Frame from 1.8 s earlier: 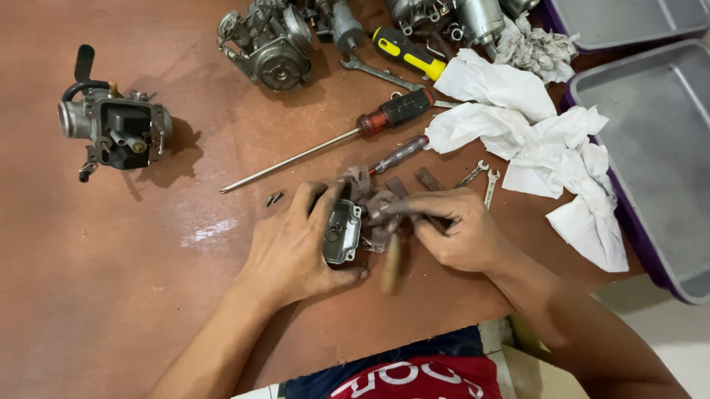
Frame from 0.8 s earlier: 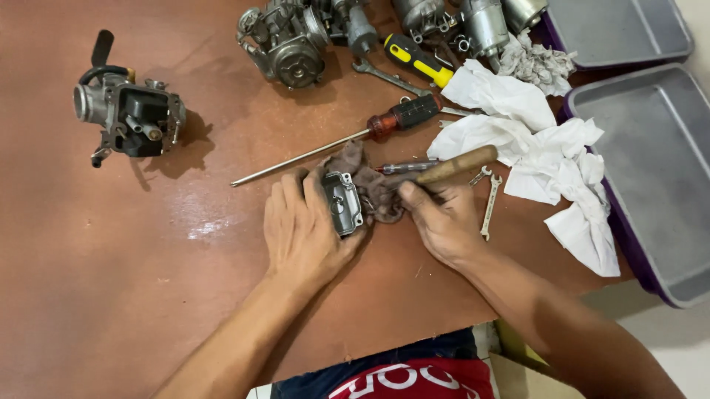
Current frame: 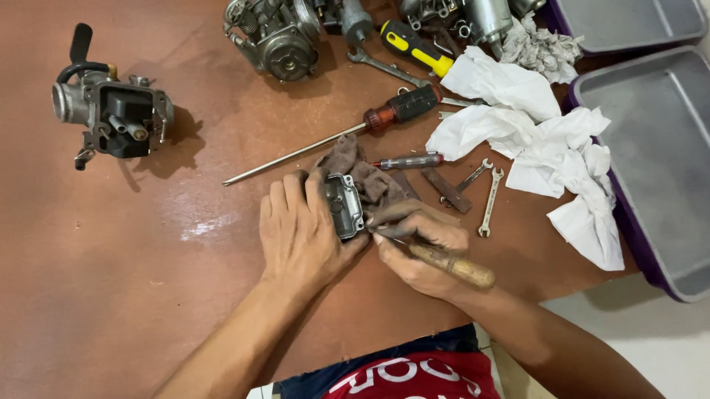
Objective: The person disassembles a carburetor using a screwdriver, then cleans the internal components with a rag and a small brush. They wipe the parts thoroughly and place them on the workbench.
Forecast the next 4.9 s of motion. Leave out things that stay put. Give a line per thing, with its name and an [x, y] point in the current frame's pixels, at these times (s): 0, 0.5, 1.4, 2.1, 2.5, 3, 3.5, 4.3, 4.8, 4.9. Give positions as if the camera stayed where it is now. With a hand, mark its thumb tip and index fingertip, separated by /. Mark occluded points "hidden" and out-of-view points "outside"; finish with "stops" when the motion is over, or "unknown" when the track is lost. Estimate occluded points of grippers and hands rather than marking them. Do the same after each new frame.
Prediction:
wooden-handled pick tool: [437, 258] [440, 256] [444, 258] [436, 268] [433, 274] stops
left hand: [363, 233]/[321, 171] [365, 237]/[324, 174] [355, 230]/[321, 178] [352, 230]/[321, 181] [353, 229]/[321, 181] [353, 231]/[322, 182] [351, 229]/[322, 181] [352, 227]/[322, 181] [340, 222]/[323, 181] [344, 223]/[323, 181]

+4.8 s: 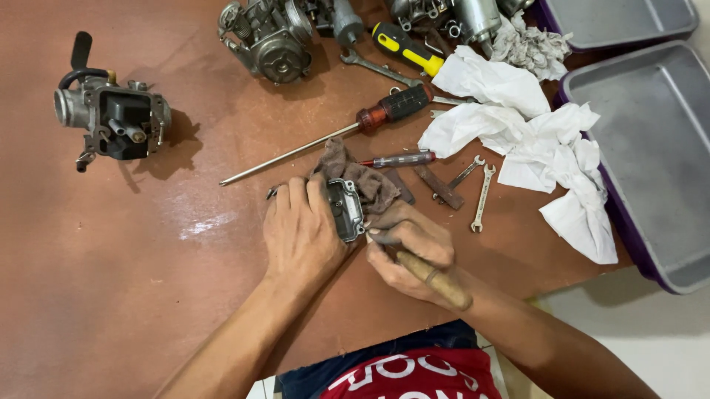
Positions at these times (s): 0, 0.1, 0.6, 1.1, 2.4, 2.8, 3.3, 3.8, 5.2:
metal carburetor float bowl: [345, 211] [346, 210] [345, 210] [347, 211] [348, 209] [347, 208] [346, 209] [346, 209] [328, 196]
wooden-handled pick tool: [422, 272] [422, 272] [421, 272] [419, 276] [427, 266] [432, 261] [434, 262] [431, 263] [474, 199]
left hand: [336, 221]/[318, 181] [340, 222]/[318, 181] [337, 222]/[318, 182] [340, 216]/[320, 180] [347, 229]/[321, 180] [347, 229]/[319, 179] [341, 227]/[319, 181] [343, 224]/[321, 180] [349, 223]/[301, 169]
right hand: [369, 233]/[379, 243] [367, 233]/[376, 240] [369, 233]/[378, 243] [364, 235]/[373, 245] [369, 238]/[381, 246] [370, 239]/[380, 242] [373, 236]/[382, 242] [371, 242]/[380, 241] [414, 199]/[420, 197]

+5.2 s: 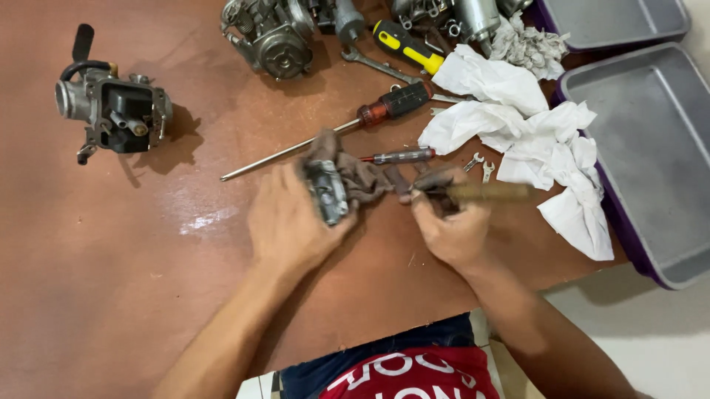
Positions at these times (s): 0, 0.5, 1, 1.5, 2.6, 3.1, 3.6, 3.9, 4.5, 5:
wooden-handled pick tool: [472, 193] [438, 130] [365, 167] stops
short dark sandpaper strip: [397, 182] [397, 182] [397, 182] [394, 220] [360, 209] [361, 214] [367, 198] [376, 201] [377, 199] [424, 171]
left hand: [348, 219]/[300, 165] [332, 218]/[290, 169] [342, 225]/[300, 170] [356, 240]/[308, 162] [345, 236]/[309, 170] [346, 233]/[311, 167] [350, 230]/[310, 169] [352, 238]/[312, 169] [354, 233]/[310, 170] [355, 232]/[308, 171]
right hand: [412, 193]/[417, 191] [412, 181]/[419, 180] [417, 208]/[415, 192] [395, 224]/[392, 217] [377, 216]/[357, 205] [384, 228]/[353, 222] [391, 203]/[362, 195] [374, 206]/[373, 202] [377, 206]/[369, 195] [400, 166]/[394, 156]

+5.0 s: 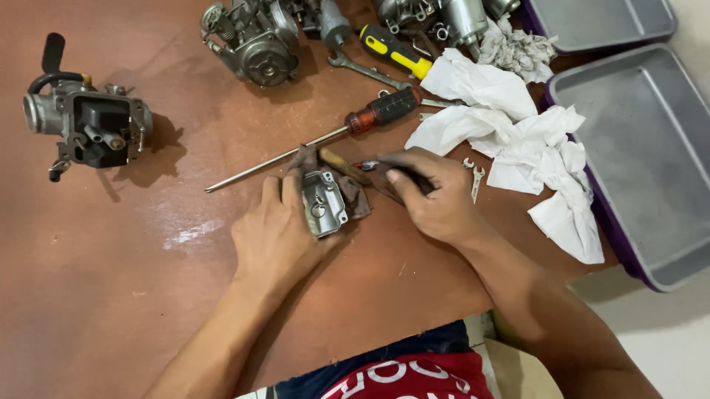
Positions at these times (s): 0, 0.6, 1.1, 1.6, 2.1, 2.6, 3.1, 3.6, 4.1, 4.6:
metal carburetor float bowl: [323, 203] [318, 204] [318, 205] [321, 206] [323, 208] [322, 206] [323, 208] [316, 204] [312, 200] [311, 194]
wooden-handled pick tool: [355, 173] [355, 173] [355, 173] [357, 170] [354, 147] [340, 161] [369, 125] [389, 131] [395, 187] [377, 212]
brown rag: [345, 190] [345, 190] [345, 190] [345, 190] [345, 190] [345, 190] [345, 190] [345, 190] [327, 169] [331, 168]
small red clear-handled screwdriver: [379, 165] [393, 167] [374, 170] [365, 145] [354, 113] stops
short dark sandpaper strip: [413, 177] [423, 162] [389, 182] [390, 177] [364, 153] [339, 137] stops
left hand: [343, 239]/[294, 176] [340, 237]/[291, 178] [334, 237]/[288, 179] [340, 237]/[294, 177] [339, 239]/[298, 173] [341, 225]/[293, 167] [345, 225]/[292, 169] [337, 222]/[280, 162] [329, 217]/[281, 156] [291, 195]/[289, 147]
right hand: [389, 171]/[382, 161] [400, 162]/[398, 151] [374, 169]/[370, 163] [365, 182]/[368, 165] [372, 156]/[363, 141] [363, 169]/[353, 155] [398, 146]/[392, 129] [422, 161]/[409, 143] [381, 194]/[371, 180] [359, 207]/[346, 185]

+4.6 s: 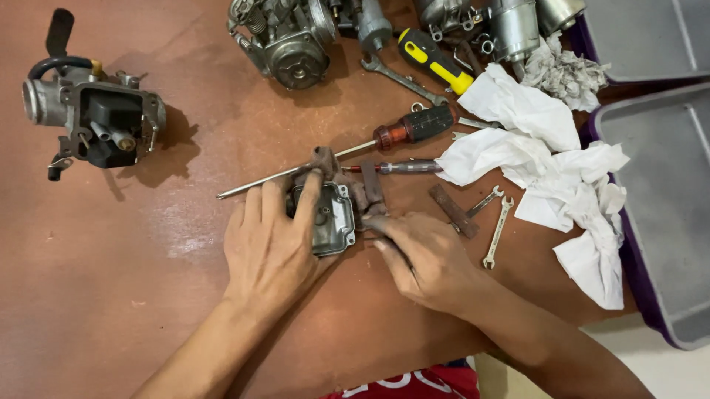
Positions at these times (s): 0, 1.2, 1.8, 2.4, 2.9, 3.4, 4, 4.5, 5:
wooden-handled pick tool: [399, 250] hidden [393, 258] [391, 262] stops
left hand: [306, 216]/[312, 166] [358, 247]/[304, 156] [327, 232]/[309, 169] [329, 226]/[305, 173] [326, 223]/[316, 174] [310, 221]/[312, 176] [318, 218]/[313, 172] [327, 236]/[312, 181] [331, 235]/[311, 182]
right hand: [380, 241]/[369, 218] [387, 231]/[371, 219] [372, 240]/[372, 232] [373, 241]/[368, 234] [377, 244]/[373, 236] [376, 241]/[374, 235] [374, 243]/[371, 238] [374, 245]/[374, 245] [372, 244]/[374, 246]

